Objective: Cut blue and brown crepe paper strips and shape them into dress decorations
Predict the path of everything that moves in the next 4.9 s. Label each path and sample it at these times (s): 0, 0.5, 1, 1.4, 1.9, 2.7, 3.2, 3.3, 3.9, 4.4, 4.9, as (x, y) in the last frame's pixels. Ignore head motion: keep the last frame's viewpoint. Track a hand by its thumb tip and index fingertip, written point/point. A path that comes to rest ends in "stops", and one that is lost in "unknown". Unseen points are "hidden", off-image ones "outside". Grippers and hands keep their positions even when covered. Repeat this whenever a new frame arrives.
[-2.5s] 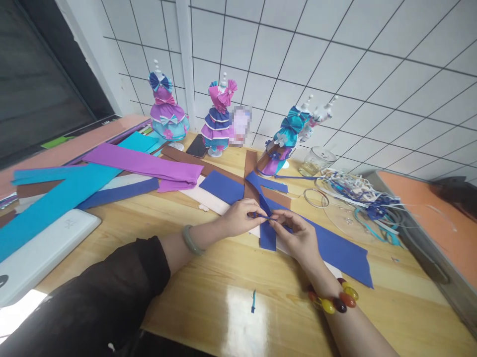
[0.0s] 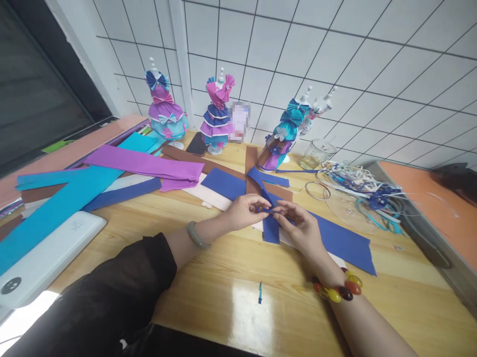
right hand: (276, 216)/(277, 204) (276, 215)/(276, 204) (277, 215)/(276, 204) (274, 216)/(276, 200) (279, 217)/(272, 212) (278, 216)/(273, 204) (276, 216)/(279, 195) (275, 218)/(278, 196) (275, 220)/(276, 199) (276, 211)/(272, 206) (275, 213)/(273, 204)

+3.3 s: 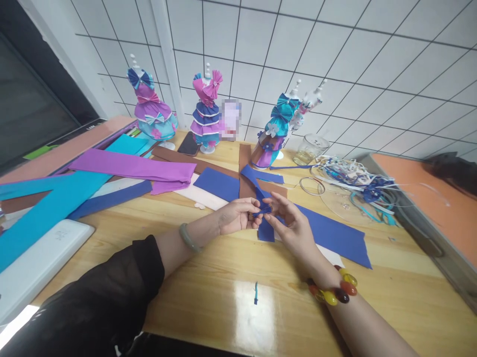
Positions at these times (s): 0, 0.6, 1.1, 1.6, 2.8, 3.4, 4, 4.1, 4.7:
left hand: (262, 212)/(260, 207) (260, 214)/(259, 210) (263, 207)/(259, 203) (268, 216)/(264, 214) (268, 219)/(264, 214) (270, 218)/(269, 222) (263, 215)/(267, 220) (260, 213)/(265, 221) (259, 215)/(260, 222)
right hand: (269, 216)/(271, 194) (269, 218)/(269, 197) (269, 210)/(266, 204) (268, 212)/(267, 203) (268, 213)/(266, 209) (269, 214)/(269, 208) (268, 218)/(265, 210) (268, 220)/(264, 209) (268, 222)/(261, 217)

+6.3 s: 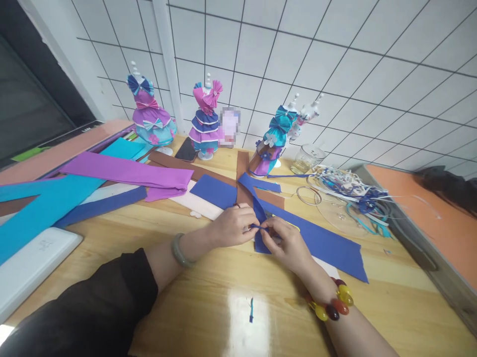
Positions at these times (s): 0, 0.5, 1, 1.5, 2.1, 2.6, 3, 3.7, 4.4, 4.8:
brown crepe paper strip: (242, 171) (242, 171) (239, 170) (237, 169) (238, 174) (239, 172) (235, 172) (237, 175) (236, 177) (237, 179)
coil of thin wire: (309, 195) (309, 195) (309, 195) (315, 199) (323, 203) (335, 191) (304, 202) (284, 211) (269, 220) (269, 224)
thin white paper strip: hidden hidden hidden hidden (329, 215) (352, 199) (332, 248) (259, 226) (247, 262) (248, 270)
left hand: (257, 229)/(259, 229) (255, 230)/(258, 232) (253, 223)/(256, 226) (251, 216)/(253, 218) (250, 211)/(252, 213) (244, 197)/(242, 199) (256, 200)/(255, 202) (260, 209)/(257, 214) (263, 214)/(260, 218) (260, 218)/(258, 222)
right hand: (265, 233)/(261, 230) (265, 234)/(261, 231) (284, 214)/(281, 210) unknown

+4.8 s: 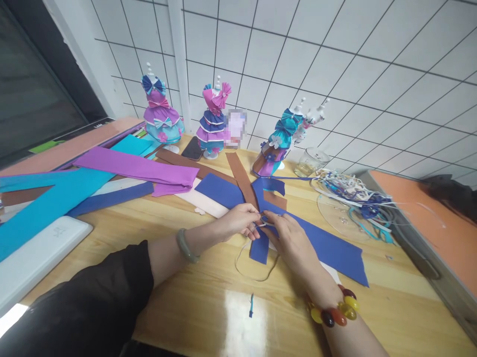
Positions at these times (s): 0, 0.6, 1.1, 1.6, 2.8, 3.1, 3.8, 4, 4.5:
narrow blue crepe paper strip: (260, 192) (260, 192) (259, 192) (259, 192) (258, 239) (257, 240) (257, 243) (257, 243) (259, 196)
brown crepe paper strip: (241, 178) (242, 176) (240, 177) (240, 177) (255, 180) (255, 180) (255, 179) (255, 179) (251, 177)
thin white paper strip: (249, 266) (245, 265) (243, 263) (243, 263) (239, 261) (241, 262) (240, 258) (238, 256) (238, 250)
right hand: (265, 230)/(263, 215) (269, 228)/(275, 219) (272, 225)/(268, 218) (271, 231)/(264, 223) (261, 231)/(264, 224) (272, 223)/(265, 219) (268, 227)/(263, 228) (268, 228)/(262, 226) (268, 231)/(264, 232)

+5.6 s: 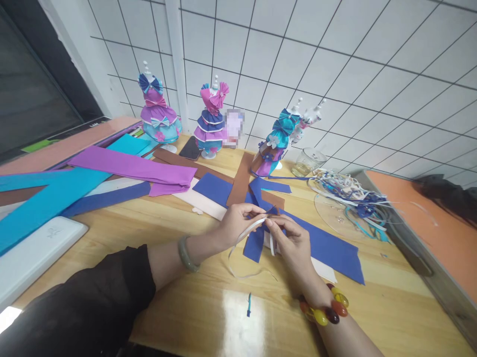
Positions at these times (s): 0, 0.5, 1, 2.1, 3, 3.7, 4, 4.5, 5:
thin white paper strip: (247, 231) (251, 227) (252, 229) (250, 218) (251, 228) (250, 227) (249, 214) (250, 218) (253, 226)
left hand: (268, 219)/(268, 218) (267, 219)/(269, 219) (270, 222)/(271, 220) (266, 221)/(266, 225) (259, 220)/(260, 220) (257, 221)/(259, 219) (260, 216)/(262, 218) (265, 218)/(265, 219) (269, 221)/(268, 221)

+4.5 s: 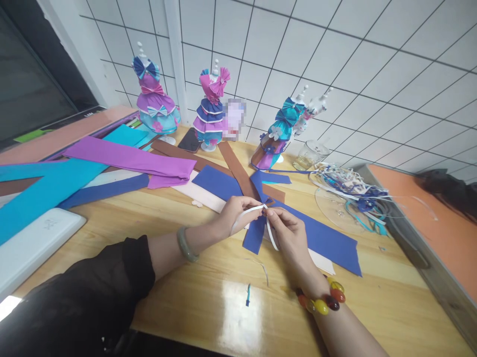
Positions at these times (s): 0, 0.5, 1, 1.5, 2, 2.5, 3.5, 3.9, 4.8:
thin white paper strip: (250, 211) (254, 219) (249, 205) (246, 198) (244, 196) (244, 196) (241, 199) (240, 199) (247, 192)
left hand: (265, 211)/(266, 212) (269, 214)/(268, 214) (269, 208)/(266, 216) (266, 206)/(264, 216) (264, 205)/(264, 214) (265, 205)/(265, 214) (266, 210)/(263, 216) (266, 210)/(262, 214) (255, 192)/(253, 186)
right hand: (269, 213)/(263, 214) (270, 212)/(265, 215) (269, 212)/(264, 217) (267, 214)/(262, 216) (267, 213)/(262, 214) (268, 214)/(265, 213) (268, 217)/(266, 218) (268, 217)/(266, 219) (276, 211)/(275, 214)

